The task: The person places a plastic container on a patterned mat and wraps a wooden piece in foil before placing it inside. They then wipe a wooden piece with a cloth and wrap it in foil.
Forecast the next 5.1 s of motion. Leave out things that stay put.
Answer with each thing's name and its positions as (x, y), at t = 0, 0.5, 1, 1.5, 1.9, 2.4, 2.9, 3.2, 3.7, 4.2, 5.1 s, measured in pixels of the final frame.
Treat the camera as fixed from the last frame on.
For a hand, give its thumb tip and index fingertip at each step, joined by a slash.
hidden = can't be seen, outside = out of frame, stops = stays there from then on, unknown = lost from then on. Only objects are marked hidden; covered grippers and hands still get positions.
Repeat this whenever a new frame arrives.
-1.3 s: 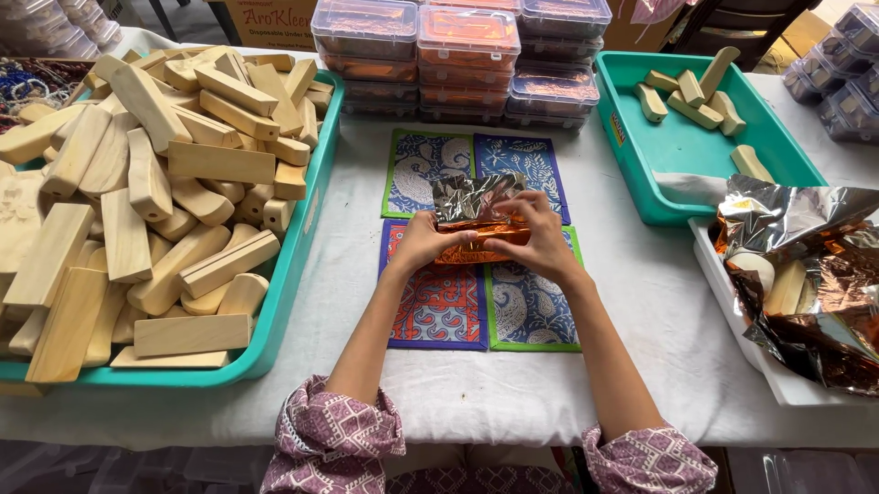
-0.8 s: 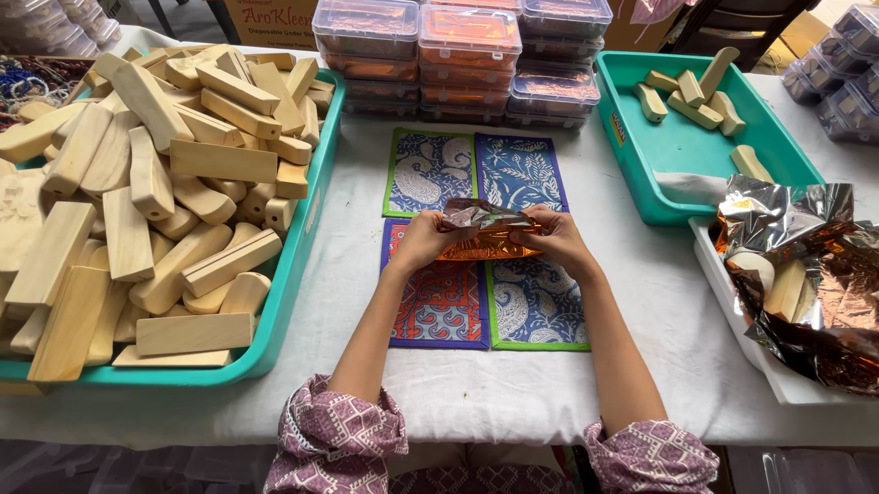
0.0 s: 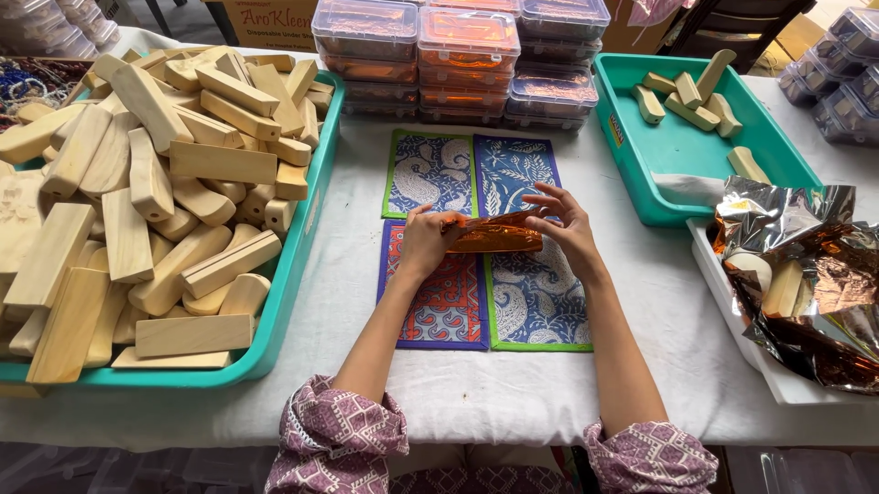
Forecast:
left hand: (468, 224)/(468, 221) (465, 227)/(465, 219) (474, 245)/(472, 227) (470, 231)/(466, 229) (479, 247)/(476, 225) (476, 242)/(470, 228) (476, 241)/(469, 226) (478, 239)/(470, 224) (468, 232)/(464, 227) (473, 236)/(469, 232) (466, 227)/(464, 225)
right hand: (526, 223)/(534, 187) (517, 239)/(504, 225) (500, 244)/(503, 226) (505, 233)/(502, 223) (504, 226)/(505, 219) (550, 204)/(560, 183) (509, 227)/(525, 187) (501, 234)/(501, 214) (531, 204)/(545, 189) (531, 210)/(547, 184) (528, 213)/(541, 190)

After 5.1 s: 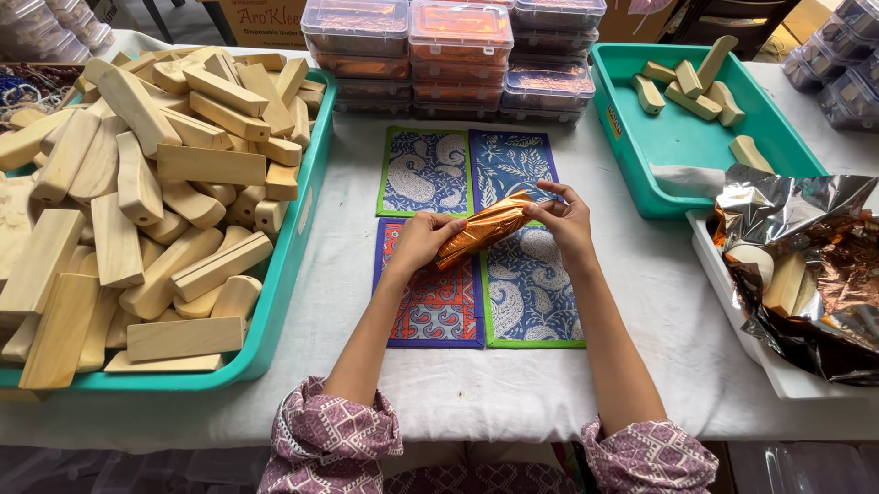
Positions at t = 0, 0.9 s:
copper foil-wrapped wooden piece: (482, 229) (368, 183)
left hand: (463, 222)/(462, 221) (354, 191)/(347, 192)
right hand: (525, 207)/(538, 183) (541, 197)/(543, 187)

